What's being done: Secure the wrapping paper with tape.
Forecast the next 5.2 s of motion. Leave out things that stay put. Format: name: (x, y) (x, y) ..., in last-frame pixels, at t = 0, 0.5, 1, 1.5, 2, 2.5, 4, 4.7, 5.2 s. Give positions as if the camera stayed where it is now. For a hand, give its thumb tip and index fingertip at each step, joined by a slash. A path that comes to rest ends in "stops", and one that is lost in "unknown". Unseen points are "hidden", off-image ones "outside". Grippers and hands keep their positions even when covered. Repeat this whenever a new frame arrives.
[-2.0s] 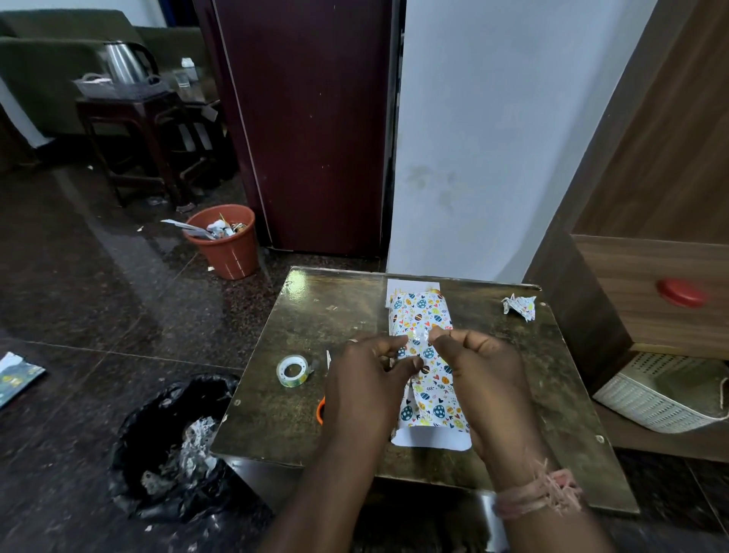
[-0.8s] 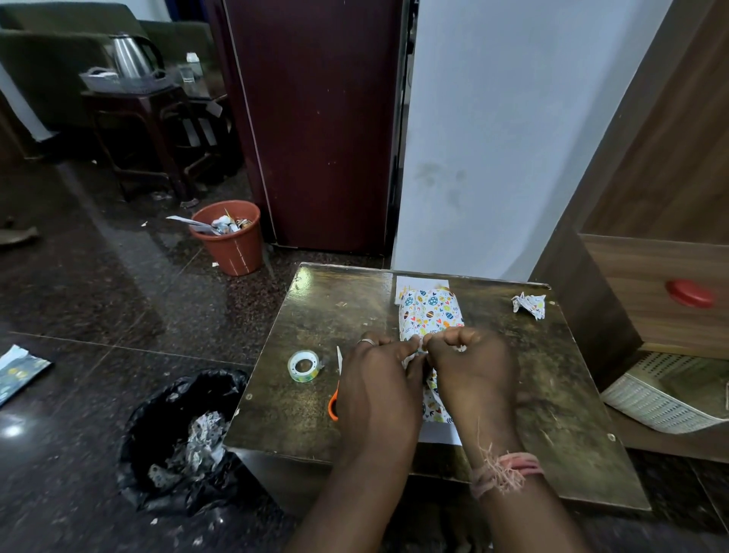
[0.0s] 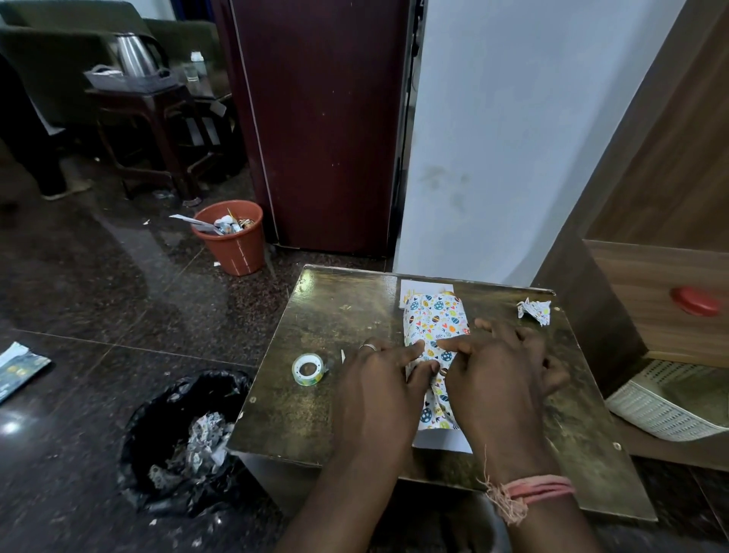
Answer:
box wrapped in colorful patterned paper: (436, 363) (446, 365) (464, 361) (431, 358) stops
small roll of clear tape: (308, 368) (308, 368) (308, 368) (310, 369) (312, 370) (369, 344) hidden (304, 356) (302, 353)
orange-handled scissors: (343, 357) (343, 357) (343, 357) (343, 357) (343, 357) (343, 357) (343, 357) (346, 390) (347, 389)
left hand: (433, 356)/(423, 333) (397, 348)/(404, 362) (427, 358)/(424, 347) (341, 337)/(347, 321) (323, 391)/(316, 338) (376, 370)/(375, 317) (373, 353)/(394, 325) (341, 332)/(357, 315) (334, 329)/(356, 312)
right hand: (458, 363)/(438, 345) (467, 332)/(466, 330) (474, 332)/(471, 322) (459, 325)/(465, 310) (422, 325)/(416, 326) (398, 330)/(393, 336) (403, 320)/(397, 325) (353, 377)/(358, 391) (346, 392)/(358, 416)

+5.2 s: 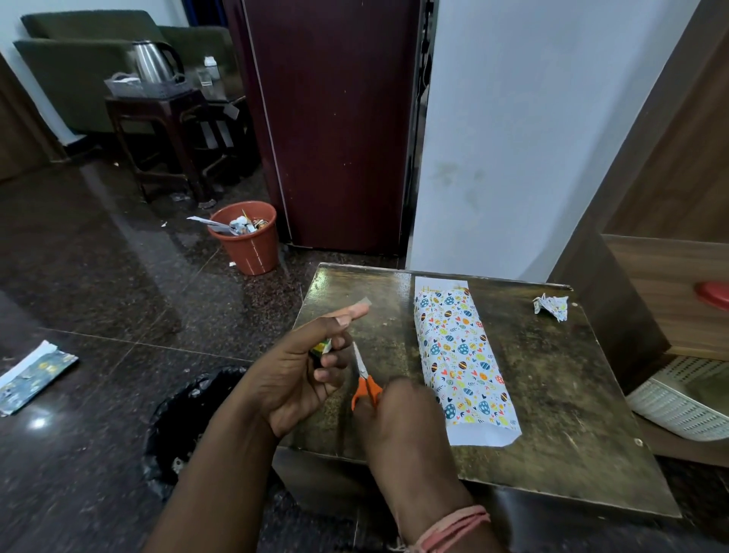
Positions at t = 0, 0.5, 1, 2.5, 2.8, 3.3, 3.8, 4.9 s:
small roll of clear tape: (321, 348) (319, 330) (321, 330) (340, 326) (345, 330) (364, 345) (365, 331) (333, 357)
orange-handled scissors: (364, 383) (377, 350) (357, 372) (366, 387) (374, 396) stops
piece of clear tape: hidden hidden (360, 300) (352, 288) (357, 292) (386, 320) (382, 303) hidden
left hand: (351, 324)/(373, 308) (338, 303)/(368, 300) (338, 301)/(373, 305) (346, 307)/(361, 290) (363, 322)/(370, 290) (387, 360)/(396, 324) (392, 340)/(391, 303) (355, 355)/(321, 325)
right hand: (364, 386)/(376, 409) (368, 375)/(362, 382) (340, 392)/(341, 414) (364, 412)/(365, 404) (364, 370)/(367, 366) (380, 344)/(375, 349) (395, 333)/(382, 336) (382, 335)/(375, 342)

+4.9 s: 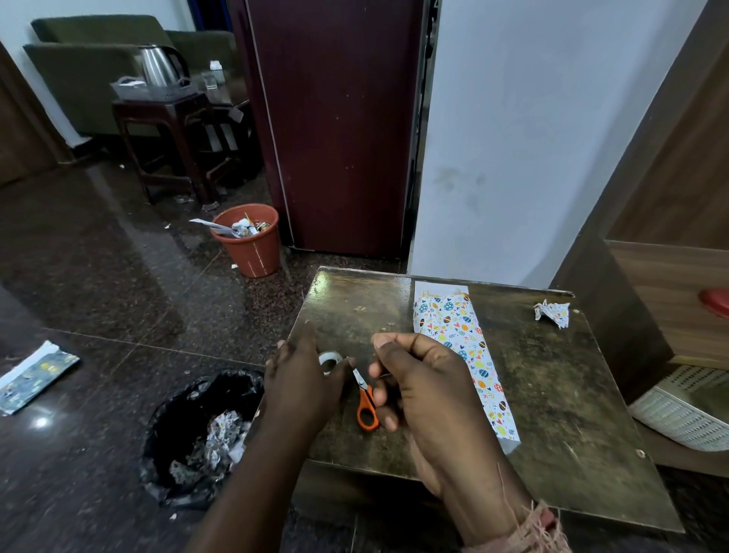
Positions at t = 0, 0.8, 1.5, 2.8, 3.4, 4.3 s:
box wrapped in colorful patterned paper: (465, 351) (465, 351) (458, 368) (451, 360) (457, 364) (461, 352)
piece of clear tape: hidden (412, 334) (459, 333) hidden hidden hidden
left hand: (353, 361)/(319, 329) (399, 354)/(416, 338) (447, 366)/(439, 327) (463, 374)/(427, 280) (445, 352)/(438, 300) (458, 347)/(461, 322)
right hand: (378, 341)/(371, 348) (429, 328)/(423, 333) (468, 331)/(465, 332) (445, 317)/(454, 328) (438, 313)/(458, 324) (487, 357)/(480, 336)

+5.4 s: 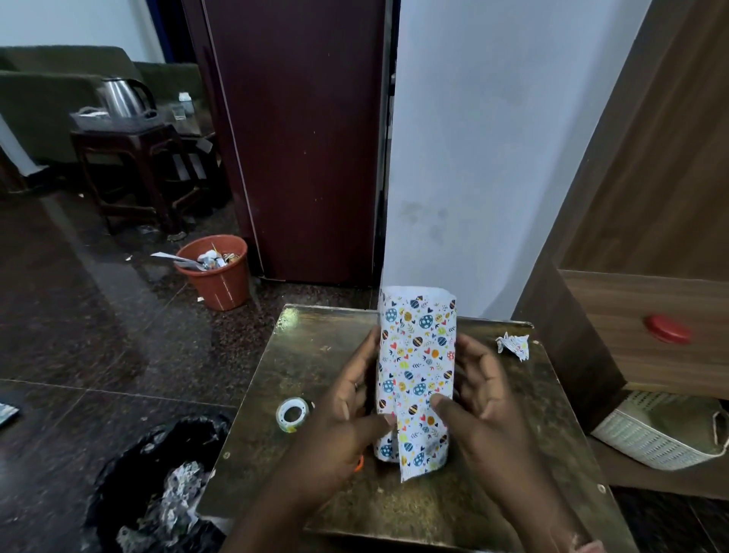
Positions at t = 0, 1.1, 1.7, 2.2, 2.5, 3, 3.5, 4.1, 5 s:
box wrapped in colorful patterned paper: (416, 379) (403, 400) (408, 404) (408, 404) (395, 374) stops
small roll of clear tape: (293, 414) (293, 414) (293, 414) (293, 414) (293, 415) (293, 417) (329, 383) (338, 403) (311, 453)
left hand: (399, 419)/(386, 336) (404, 389)/(378, 331) (415, 421)/(397, 358) (395, 417)/(399, 377) (311, 391)/(319, 353) (302, 437)/(303, 384) (333, 409)/(332, 351) (350, 413)/(352, 393) (343, 427)/(368, 391)
right hand: (433, 402)/(445, 344) (429, 371)/(430, 336) (429, 377)/(433, 339) (417, 399)/(420, 356) (463, 365)/(444, 353) (365, 391)/(355, 386) (350, 390)/(358, 360) (370, 385)/(365, 391) (374, 388)/(366, 394)

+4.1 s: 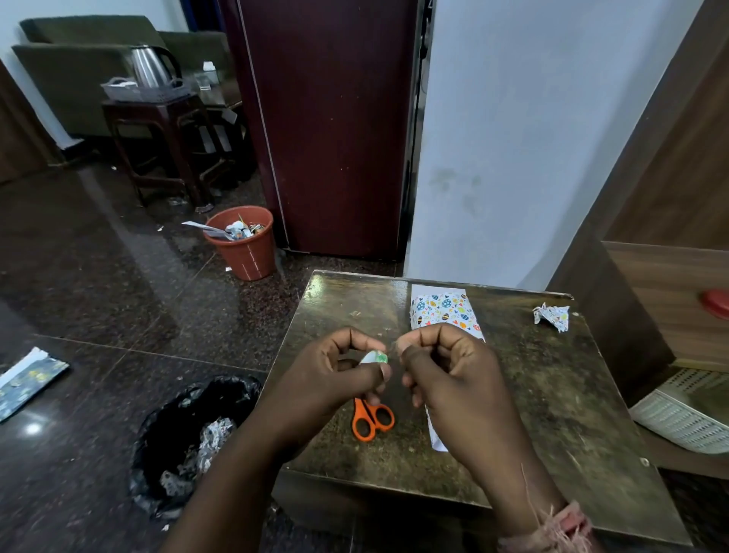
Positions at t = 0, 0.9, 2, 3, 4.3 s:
small roll of clear tape: (374, 361) (349, 407) (305, 360) (295, 350) (320, 341)
orange-handled scissors: (368, 414) (368, 414) (353, 377) (334, 388) (357, 390)
piece of clear tape: hidden hidden hidden (345, 321) (333, 300)
left hand: (386, 373)/(386, 354) (380, 385)/(404, 351) (330, 349)/(356, 322) (313, 327)/(357, 326) (333, 350)/(345, 304)
right hand: (406, 346)/(401, 351) (410, 349)/(402, 355) (340, 396)/(355, 422) (319, 409)/(322, 432) (355, 399)/(357, 411)

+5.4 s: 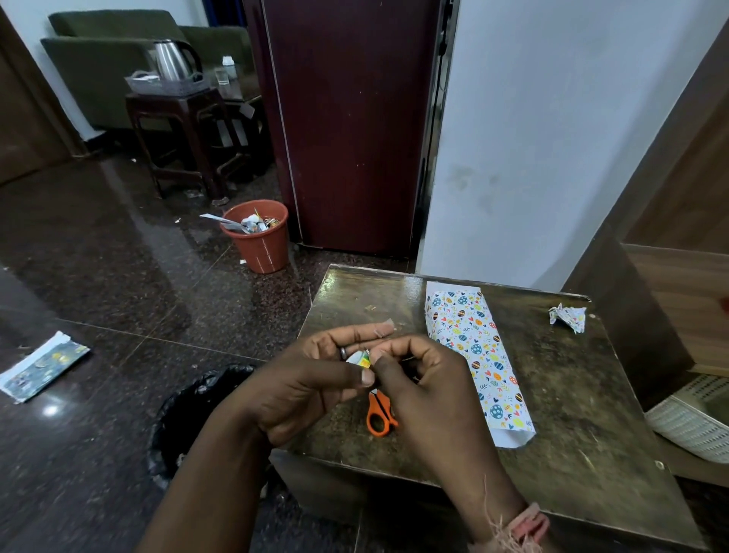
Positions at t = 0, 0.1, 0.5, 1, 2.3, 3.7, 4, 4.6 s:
small roll of clear tape: (360, 360) (360, 355) (361, 340) (351, 331) hidden (341, 373) stops
piece of clear tape: (386, 326) (384, 325) (379, 309) (358, 306) (427, 337) (467, 389) stops
left hand: (373, 380)/(395, 332) (374, 372)/(394, 331) (376, 351)/(387, 312) (373, 335)/(367, 309) (407, 357)/(424, 339) (462, 390)/(454, 393) (457, 383)/(444, 382) (456, 384)/(443, 382)
right hand: (376, 355)/(372, 359) (378, 349)/(374, 355) (394, 340)/(380, 355) (406, 335)/(412, 318) (439, 332)/(436, 336) (471, 387)/(480, 400) (474, 381)/(484, 396) (475, 383)/(484, 392)

